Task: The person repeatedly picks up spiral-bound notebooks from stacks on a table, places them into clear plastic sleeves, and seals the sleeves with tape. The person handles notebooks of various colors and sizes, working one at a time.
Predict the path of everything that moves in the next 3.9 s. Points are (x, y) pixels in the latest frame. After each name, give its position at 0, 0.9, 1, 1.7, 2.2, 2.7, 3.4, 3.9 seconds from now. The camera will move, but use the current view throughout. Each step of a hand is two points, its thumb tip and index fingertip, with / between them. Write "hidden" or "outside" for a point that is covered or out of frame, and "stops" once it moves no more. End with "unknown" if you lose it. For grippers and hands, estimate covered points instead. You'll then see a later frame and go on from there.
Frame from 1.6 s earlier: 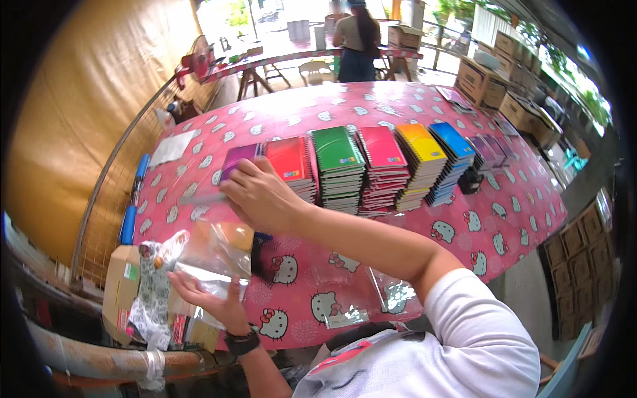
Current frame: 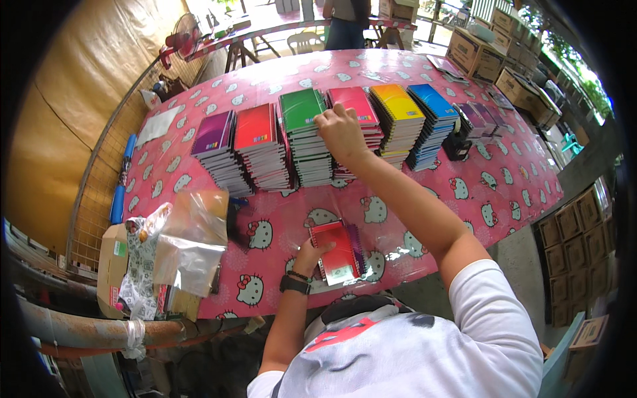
red spiral notebook: (334, 252) (334, 252) (333, 252) (324, 227) (323, 227) hidden hidden hidden
green spiral notebook: (302, 108) (294, 115) (302, 122) (338, 255) (336, 256) (360, 263) stops
pink spiral notebook: (352, 103) (352, 103) (352, 103) (344, 109) (351, 121) (334, 252) (340, 283) (341, 283)
yellow spiral notebook: (396, 101) (396, 101) (396, 101) (396, 101) (396, 101) (385, 100) (331, 252) (329, 251)
blue spiral notebook: (432, 100) (432, 100) (432, 100) (432, 100) (432, 100) (432, 100) (432, 100) (432, 127)
left hand: (333, 244)/(331, 235) (320, 233)/(328, 233) (310, 227)/(329, 231) (328, 242)/(327, 235) (312, 235)/(325, 237) (327, 248)/(321, 234) (323, 249)/(317, 233) (321, 248)/(316, 234)
right hand: (324, 129)/(318, 119) (316, 118)/(314, 112) (327, 117)/(326, 105) (358, 128)/(359, 115) (372, 130)/(376, 119) (374, 121)/(385, 95) (361, 146)/(367, 135) (456, 145)/(458, 130)

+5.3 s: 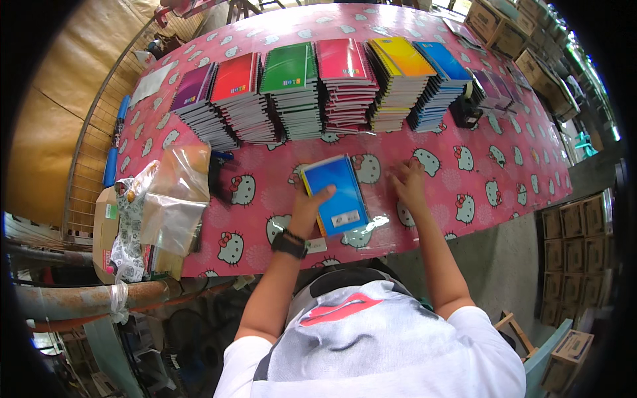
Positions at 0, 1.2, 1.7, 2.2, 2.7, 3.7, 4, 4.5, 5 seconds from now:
blue spiral notebook: (335, 195) (328, 188) (324, 190) (324, 189) (323, 191) (321, 185) (327, 185) (322, 181) (321, 182)
clear plastic wrapping sheet: (343, 207) (341, 190) (339, 192) (334, 190) (331, 195) (327, 189) stops
left hand: (333, 191)/(324, 176) (333, 177)/(302, 165) (325, 184)/(304, 171) (322, 185)/(295, 172) (317, 186)/(299, 173) (300, 190)/(308, 184) (304, 191)/(309, 184) (314, 213)/(294, 181) (318, 215)/(308, 187)
right hand: (385, 182)/(385, 168) (335, 188)/(344, 186) (384, 178)/(389, 174) (344, 125)/(340, 116) (360, 229)/(356, 228) (331, 199)/(348, 170) (330, 197)/(348, 172) (331, 199)/(339, 171) (330, 201)/(337, 169)

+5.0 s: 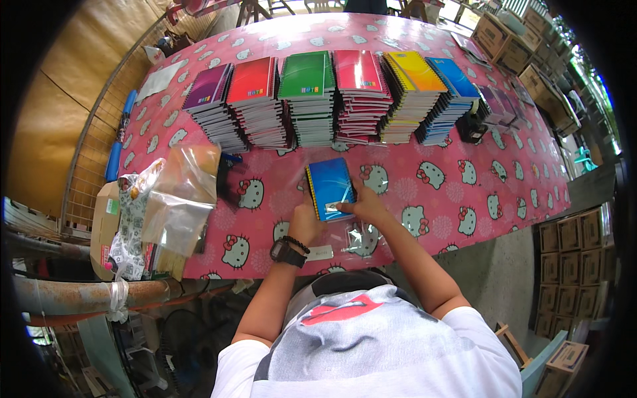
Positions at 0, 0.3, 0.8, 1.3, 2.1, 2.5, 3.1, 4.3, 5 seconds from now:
left hand: (326, 222)/(318, 194) (315, 202)/(315, 193) (317, 198)/(318, 200) (321, 190)/(311, 175) (300, 198)/(292, 189) (300, 197)/(290, 191) (299, 200)/(285, 188) (318, 196)/(310, 174) (337, 203)/(333, 174)
right hand: (339, 208)/(347, 178) (343, 210)/(347, 178) (339, 209)/(335, 178) (336, 207)/(335, 177) (323, 209)/(322, 196) (324, 181)/(333, 183) (317, 182)/(330, 185) (343, 217)/(324, 193) (330, 218)/(335, 164)

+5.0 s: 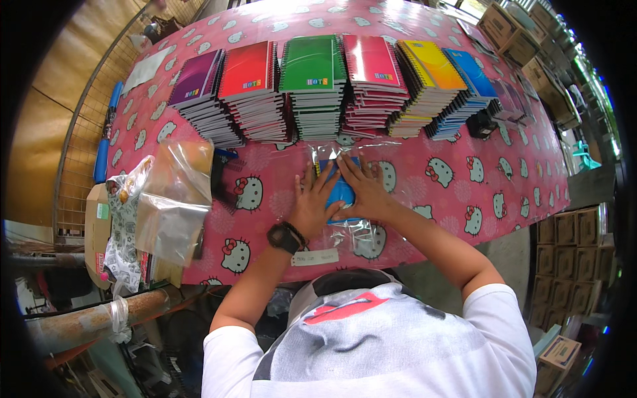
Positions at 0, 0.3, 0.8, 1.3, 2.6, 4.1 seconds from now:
blue spiral notebook: (339, 187) (340, 189) (330, 193) (327, 190) (343, 186) (350, 197)
left hand: (341, 202)/(337, 171) (338, 204)/(335, 171) (331, 209)/(325, 174) (327, 205)/(322, 170) (332, 205)/(312, 176) (356, 233)/(353, 215)
right hand: (334, 218)/(339, 160) (349, 220)/(362, 162) (470, 117)/(486, 121) (467, 127)/(467, 129) (369, 201)/(368, 184) (388, 230)/(363, 206)

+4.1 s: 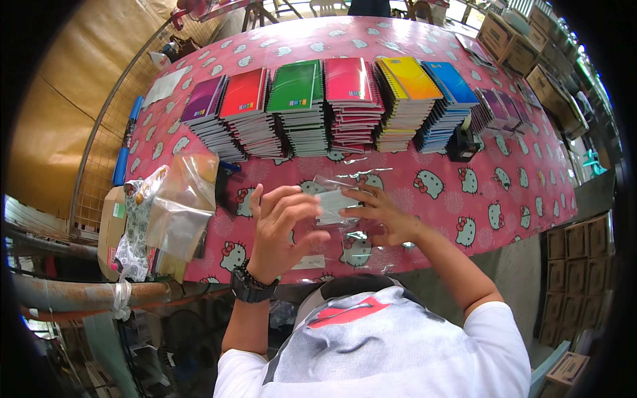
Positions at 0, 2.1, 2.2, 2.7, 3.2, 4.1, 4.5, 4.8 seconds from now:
left hand: (329, 235)/(323, 217) (317, 236)/(337, 210) (321, 241)/(337, 213) (317, 239)/(332, 212) (322, 245)/(338, 214) (339, 226)/(339, 204) (339, 224)/(332, 192) (338, 222)/(332, 203)
right hand: (372, 239)/(343, 214) (374, 178)/(369, 174) (417, 166)/(414, 162) (469, 133)/(471, 136) (403, 161)/(408, 170) (359, 192)/(356, 187) (349, 218)/(346, 205) (347, 229)/(344, 201)

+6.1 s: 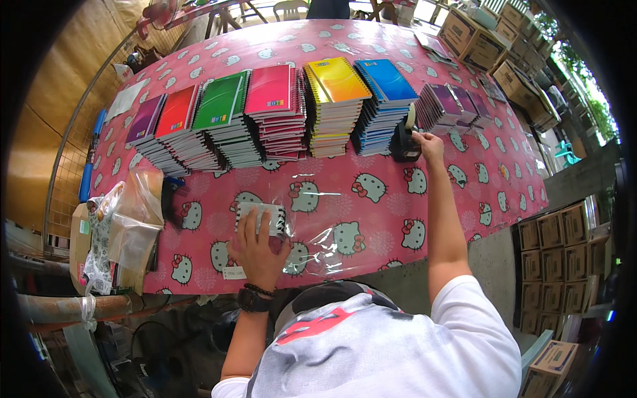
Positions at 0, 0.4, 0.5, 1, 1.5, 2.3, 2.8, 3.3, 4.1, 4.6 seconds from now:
blue spiral notebook: (261, 221) (262, 222) (264, 222) (271, 218) (286, 193) (295, 211) (292, 209) (294, 209) (288, 211) (289, 209)
clear plastic wrapping sheet: (261, 221) (262, 222) (264, 222) (271, 218) (292, 192) (295, 209) (292, 208) (294, 207) (290, 204) (289, 204)
left hand: (283, 244)/(264, 212) (288, 248)/(266, 213) (289, 249)/(267, 213) (292, 249)/(264, 208) (285, 226)/(243, 179) (293, 233)/(261, 187) (290, 248)/(269, 214) (274, 218)/(269, 207) (285, 181)/(283, 172) (258, 243)/(266, 216)
right hand: (411, 131)/(412, 136) (356, 169)/(355, 173) (308, 184)/(311, 190) (273, 205)/(293, 202) (320, 227)/(318, 211) (318, 229)/(318, 176) (328, 233)/(306, 211) (327, 232)/(307, 214) (331, 229)/(308, 212) (327, 233)/(294, 225)

